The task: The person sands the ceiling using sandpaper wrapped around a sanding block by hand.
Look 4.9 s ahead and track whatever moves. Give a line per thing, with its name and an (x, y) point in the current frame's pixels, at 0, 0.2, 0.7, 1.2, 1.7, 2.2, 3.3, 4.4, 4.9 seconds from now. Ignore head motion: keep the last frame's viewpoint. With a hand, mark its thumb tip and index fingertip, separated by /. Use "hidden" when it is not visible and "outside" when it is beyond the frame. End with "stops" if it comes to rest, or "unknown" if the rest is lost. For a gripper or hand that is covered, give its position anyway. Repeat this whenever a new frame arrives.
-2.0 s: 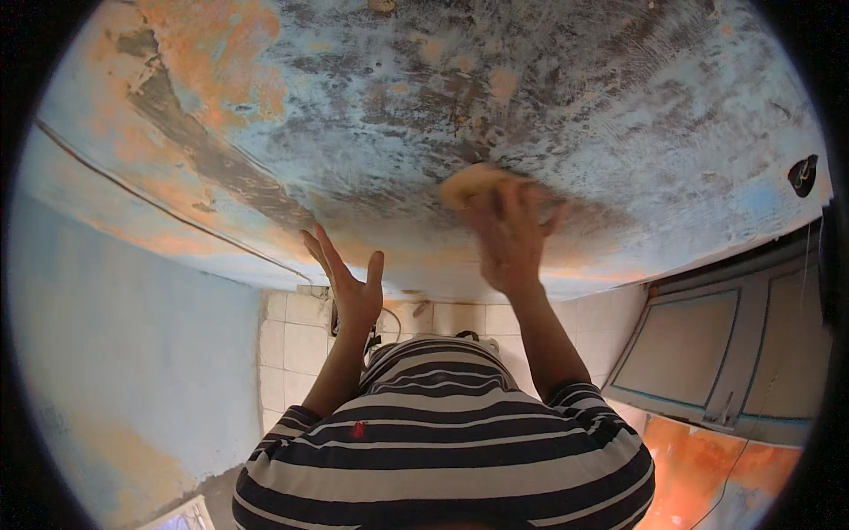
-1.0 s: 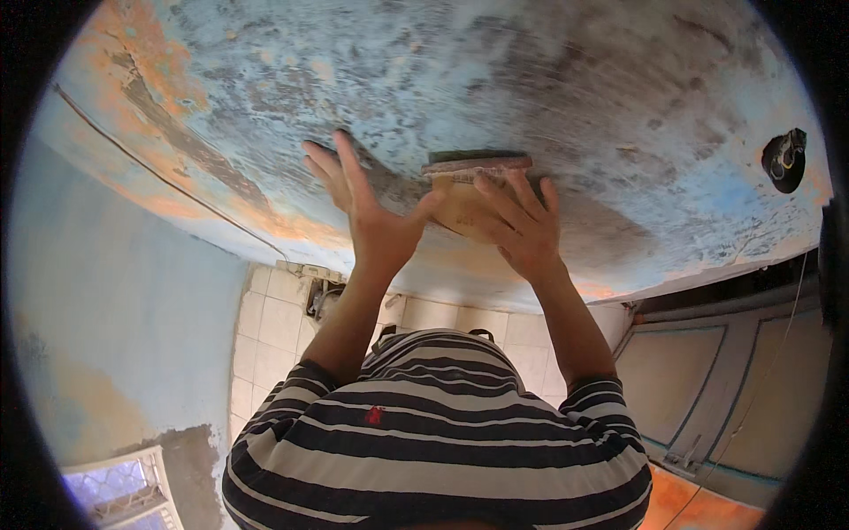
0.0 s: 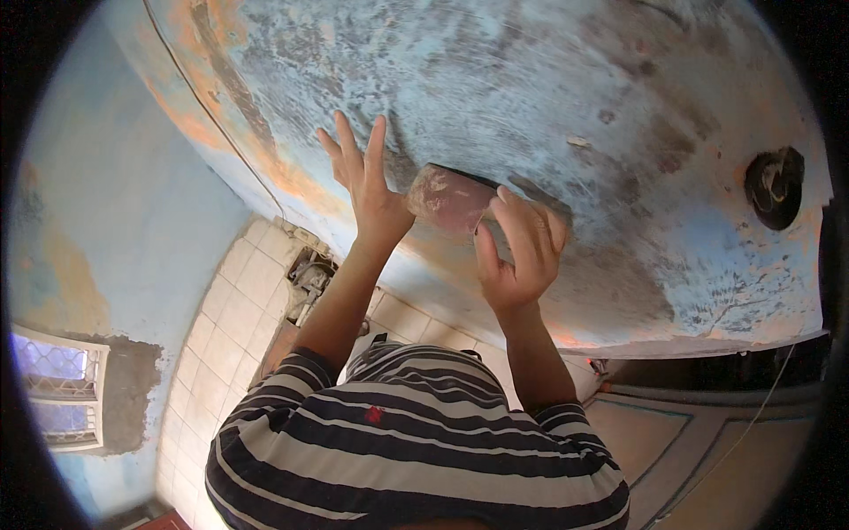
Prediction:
folded maroon and tan sandpaper: (452, 199) (419, 183) (387, 138) (373, 130) (350, 119) (378, 144) (288, 85) (419, 145) (431, 160)
left hand: (430, 170)/(382, 117) (404, 165)/(355, 114) (368, 169)/(377, 144) (387, 168)/(386, 140) (419, 160)/(370, 111) (442, 170)/(375, 134) (351, 120)/(321, 78) (451, 193)/(425, 141) (468, 198)/(429, 149)
right hand: (483, 223)/(491, 206) (460, 199)/(457, 183) (415, 157)/(424, 147) (539, 241)/(540, 230) (607, 243)/(651, 250) (591, 242)/(630, 236) (539, 200)/(595, 211) (614, 236)/(658, 242) (592, 237)/(631, 226)

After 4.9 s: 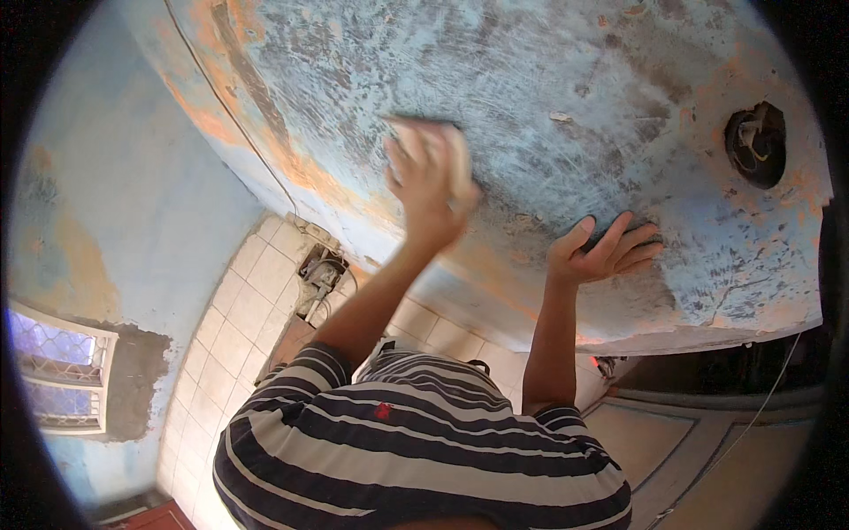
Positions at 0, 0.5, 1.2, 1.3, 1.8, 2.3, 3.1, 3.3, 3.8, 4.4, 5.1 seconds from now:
folded maroon and tan sandpaper: (435, 148) (437, 172) (297, 65) (351, 97) (377, 110) (412, 156) (353, 77) (405, 150) (409, 165) (392, 156) (381, 108)
left hand: (471, 186)/(434, 138) (456, 196)/(433, 149) (356, 95)/(319, 60) (387, 135)/(365, 95) (416, 143)/(382, 91) (443, 180)/(407, 131) (413, 113)/(365, 75) (443, 177)/(408, 128) (419, 198)/(413, 163) (411, 197)/(406, 151) (447, 157)/(403, 107)
right hand: (590, 222)/(628, 211) (576, 212)/(624, 210) (534, 185)/(582, 187) (536, 184)/(584, 188) (565, 210)/(609, 210) (558, 230)/(587, 215) (552, 237)/(573, 218) (545, 229)/(578, 216) (525, 208)/(573, 213) (531, 209)/(577, 211) (600, 248)/(638, 246)

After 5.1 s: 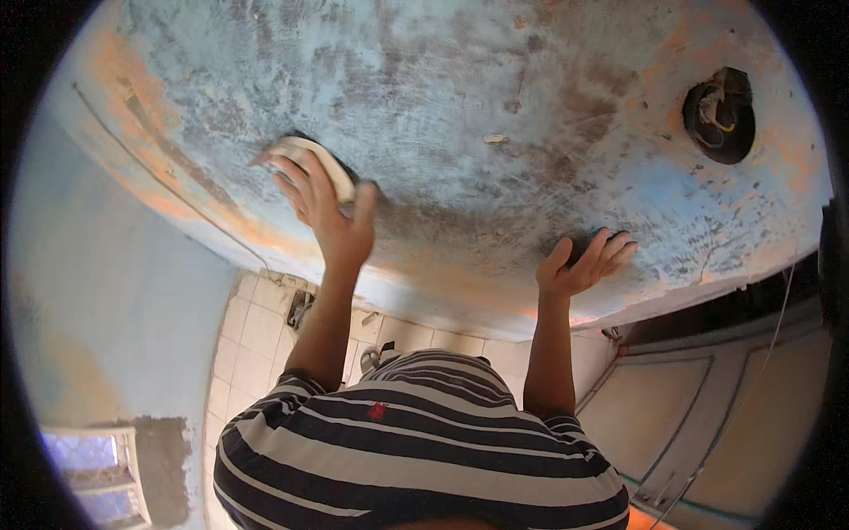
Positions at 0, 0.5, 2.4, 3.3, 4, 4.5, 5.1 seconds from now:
folded maroon and tan sandpaper: (308, 166) (294, 173) (300, 167) (385, 210) (263, 135) (223, 99) (207, 100)
left hand: (387, 194)/(329, 157) (371, 190)/(310, 163) (347, 195)/(313, 158) (442, 233)/(391, 191) (339, 157)/(284, 128) (306, 128)/(253, 98) (279, 125)/(231, 93)
right hand: (566, 240)/(605, 227) (562, 247)/(594, 227) (536, 237)/(584, 231) (546, 239)/(594, 224) (538, 256)/(596, 235) (481, 233)/(545, 214) (448, 230)/(508, 217)

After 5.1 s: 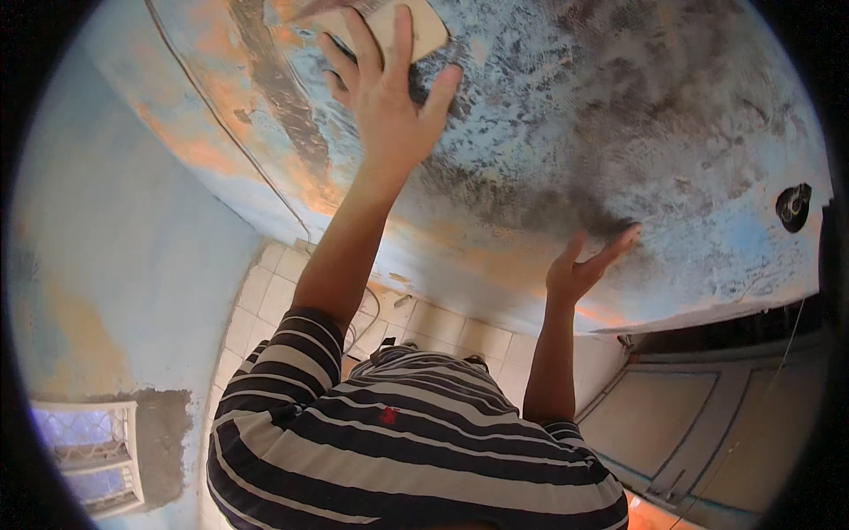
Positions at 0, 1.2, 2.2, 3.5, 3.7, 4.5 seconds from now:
folded maroon and tan sandpaper: (379, 26) (468, 171) (507, 83) (453, 103) (450, 203) (519, 215)
left hand: (467, 88)/(419, 31) (515, 201)/(481, 157) (558, 157)/(519, 90) (514, 167)/(492, 111) (495, 234)/(478, 195) (560, 250)/(542, 210)
right hand: (582, 231)/(633, 230) (633, 244)/(673, 246) (621, 255)/(658, 247) (619, 247)/(660, 269) (634, 248)/(675, 268) (642, 265)/(675, 263)

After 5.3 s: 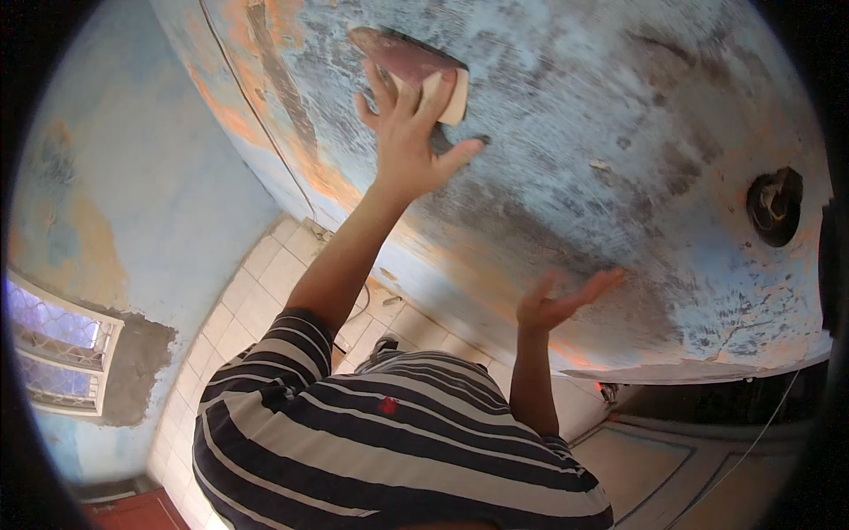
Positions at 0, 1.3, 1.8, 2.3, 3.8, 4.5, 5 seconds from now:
folded maroon and tan sandpaper: (414, 73) (420, 99) (411, 104) (401, 140) (415, 181) (411, 139) (397, 152)
left hand: (477, 152)/(442, 91) (455, 161)/(442, 129) (463, 172)/(440, 118) (465, 190)/(428, 141) (434, 215)/(431, 190) (456, 193)/(444, 154) (461, 199)/(428, 153)
right hand: (555, 269)/(607, 273) (551, 212)/(597, 218) (585, 254)/(629, 259) (574, 269)/(612, 261) (494, 225)/(547, 231) (574, 256)/(628, 276) (567, 251)/(622, 253)

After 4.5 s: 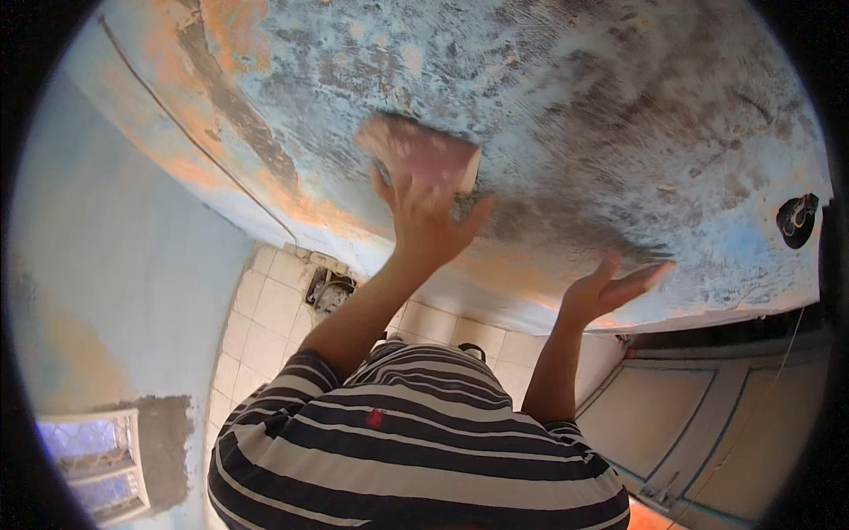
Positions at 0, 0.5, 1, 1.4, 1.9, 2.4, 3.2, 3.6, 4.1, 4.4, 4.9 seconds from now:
folded maroon and tan sandpaper: (421, 154) (409, 173) (419, 196) (411, 199) (418, 177) (435, 154) (404, 106) (425, 203) (432, 209) (397, 82) (433, 105)
left hand: (484, 207)/(465, 166) (488, 211)/(444, 167) (490, 223)/(447, 185) (473, 226)/(448, 189) (469, 215)/(451, 184) (476, 208)/(462, 176) (494, 171)/(454, 112) (487, 227)/(448, 190) (493, 235)/(456, 199) (493, 160)/(442, 101) (496, 178)/(473, 145)
right hand: (618, 253)/(667, 264) (603, 243)/(653, 237) (592, 254)/(631, 241) (590, 251)/(640, 244) (577, 257)/(629, 259) (560, 277)/(613, 284) (616, 274)/(662, 271) (611, 277)/(653, 265) (607, 279)/(648, 266) (592, 276)/(637, 262) (538, 275)/(591, 264)

